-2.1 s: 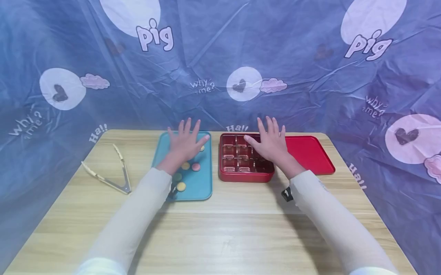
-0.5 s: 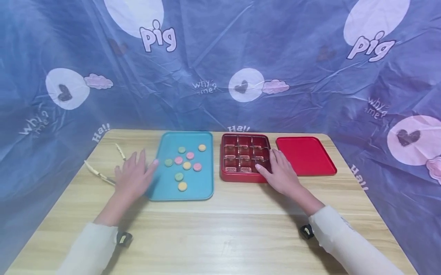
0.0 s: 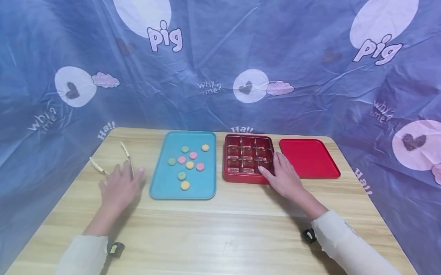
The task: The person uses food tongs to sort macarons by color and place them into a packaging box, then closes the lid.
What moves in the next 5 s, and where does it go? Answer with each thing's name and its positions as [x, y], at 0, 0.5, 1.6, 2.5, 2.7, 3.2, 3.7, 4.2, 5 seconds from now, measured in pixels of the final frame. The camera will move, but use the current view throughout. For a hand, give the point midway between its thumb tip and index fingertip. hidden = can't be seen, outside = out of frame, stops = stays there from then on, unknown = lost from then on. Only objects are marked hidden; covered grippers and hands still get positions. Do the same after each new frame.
cream-tipped metal food tongs: [118, 170] [118, 170] [123, 166] [125, 163] [124, 163] [124, 163] [123, 161] [123, 159] [124, 156]
left hand: [134, 165] [123, 169] [129, 170] [128, 169] [123, 167] [125, 172] [122, 172] [121, 167] [123, 163]

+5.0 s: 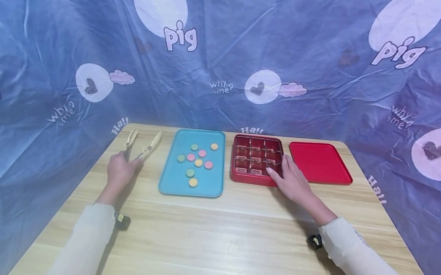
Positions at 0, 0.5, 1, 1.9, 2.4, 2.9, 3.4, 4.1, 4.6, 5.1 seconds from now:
cream-tipped metal food tongs: [136, 151] [145, 148] [156, 149] [176, 151] [181, 151] [187, 152] [191, 151] [194, 152] stops
left hand: [135, 157] [143, 153] [153, 153] [175, 155] [180, 154] [188, 154] [190, 154] [192, 155] stops

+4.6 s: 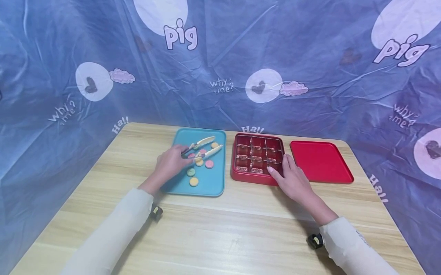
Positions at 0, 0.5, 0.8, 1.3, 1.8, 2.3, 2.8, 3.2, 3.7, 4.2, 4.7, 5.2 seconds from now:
cream-tipped metal food tongs: [195, 152] [195, 153] [195, 153] [196, 152] [194, 152] [192, 153] [192, 154] [194, 154] [206, 159] [211, 165] stops
yellow macaron: [214, 144] [214, 144] [214, 144] [214, 144] [214, 144] [214, 147] [214, 145] [219, 145] [232, 150] [241, 160] [242, 161] [242, 168]
left hand: [195, 154] [194, 154] [194, 155] [195, 155] [193, 155] [190, 156] [189, 157] [191, 157] [201, 162] [209, 169] stops

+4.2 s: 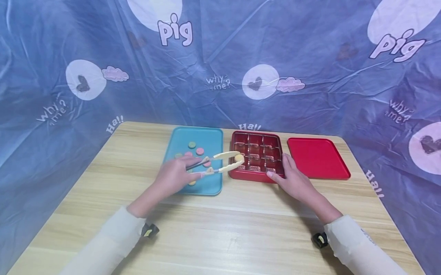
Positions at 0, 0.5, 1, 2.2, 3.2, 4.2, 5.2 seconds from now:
cream-tipped metal food tongs: [209, 164] [210, 165] [210, 164] [177, 169] [171, 169] stops
left hand: [206, 168] [208, 169] [208, 168] [174, 172] [168, 172] stops

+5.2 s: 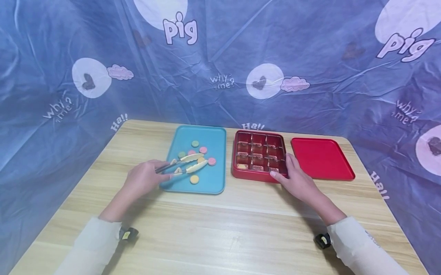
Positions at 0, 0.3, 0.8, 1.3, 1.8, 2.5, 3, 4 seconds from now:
cream-tipped metal food tongs: [176, 166] [175, 167] [175, 168] [176, 167] [179, 162] [195, 155] [209, 151] [218, 150]
yellow macaron: [201, 160] [202, 161] [202, 161] [203, 160] [206, 155] [224, 147] [237, 144] [241, 156]
left hand: [173, 171] [172, 172] [172, 172] [172, 171] [175, 166] [192, 157] [207, 154] [218, 154]

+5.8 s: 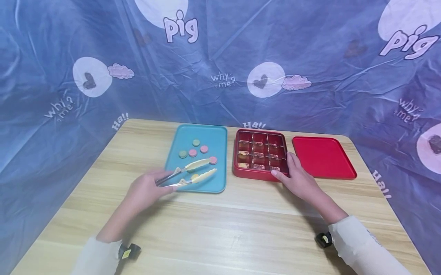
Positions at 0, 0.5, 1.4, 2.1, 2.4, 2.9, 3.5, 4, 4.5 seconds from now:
cream-tipped metal food tongs: [181, 176] [173, 183] [173, 183] [167, 183] [164, 183] [161, 183] [160, 184] [158, 184] [154, 184]
left hand: [177, 180] [169, 187] [168, 189] [162, 188] [159, 188] [157, 188] [157, 189] [154, 188] [151, 190]

